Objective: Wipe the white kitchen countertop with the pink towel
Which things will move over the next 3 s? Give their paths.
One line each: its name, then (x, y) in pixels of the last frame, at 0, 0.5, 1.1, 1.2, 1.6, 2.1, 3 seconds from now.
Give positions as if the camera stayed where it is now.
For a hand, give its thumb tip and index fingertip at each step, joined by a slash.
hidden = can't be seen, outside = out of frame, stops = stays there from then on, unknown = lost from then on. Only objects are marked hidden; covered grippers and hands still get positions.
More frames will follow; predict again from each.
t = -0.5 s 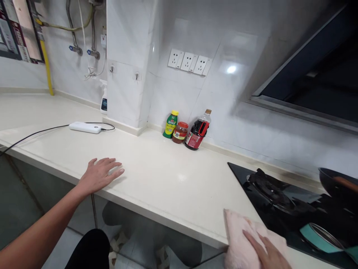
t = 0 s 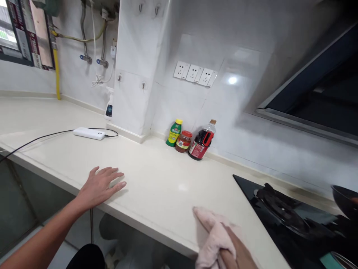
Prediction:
pink towel: (215, 239) (215, 192) (154, 154) (152, 151) (139, 159) (140, 186) (125, 202)
left hand: (124, 184)/(124, 177) (122, 186)/(125, 177) (111, 183)/(117, 172) (110, 182)/(116, 172) (108, 178)/(111, 166) (103, 175)/(109, 167) (103, 170)/(111, 167)
right hand: (224, 248)/(218, 228) (209, 184)/(213, 182) (149, 150)/(153, 145) (147, 148)/(151, 143) (134, 156)/(138, 151) (144, 198)/(138, 183) (119, 210)/(108, 188)

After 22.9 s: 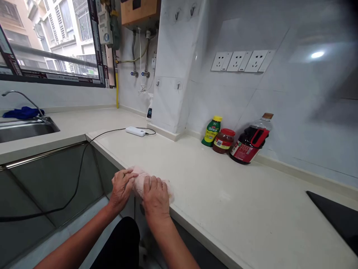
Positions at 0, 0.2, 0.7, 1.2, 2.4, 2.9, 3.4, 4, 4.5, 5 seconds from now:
pink towel: (147, 185) (157, 197) (189, 217) (226, 241) hidden (204, 204) (214, 191) (223, 179) (254, 222) (280, 194)
left hand: (132, 179)/(137, 177) (143, 185)/(148, 186) (154, 167)/(156, 168) (156, 164)/(156, 164) (158, 168)/(159, 166) stops
right hand: (137, 194)/(142, 182) (162, 212)/(162, 192) unknown

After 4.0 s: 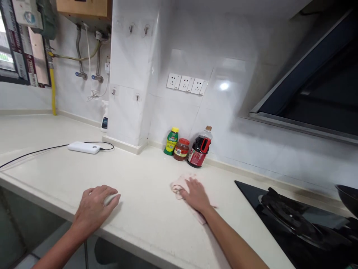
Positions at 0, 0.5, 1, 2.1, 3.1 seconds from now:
pink towel: (186, 191) (214, 226) (224, 190) (141, 161) (104, 164)
left hand: (117, 196)/(117, 196) (117, 198)/(118, 197) (117, 199)/(118, 196) (106, 201)/(111, 196) (106, 203)/(109, 201)
right hand: (184, 199)/(187, 189) (218, 245)/(214, 222) (217, 187)/(221, 183) (141, 165)/(143, 158) (99, 169)/(104, 159)

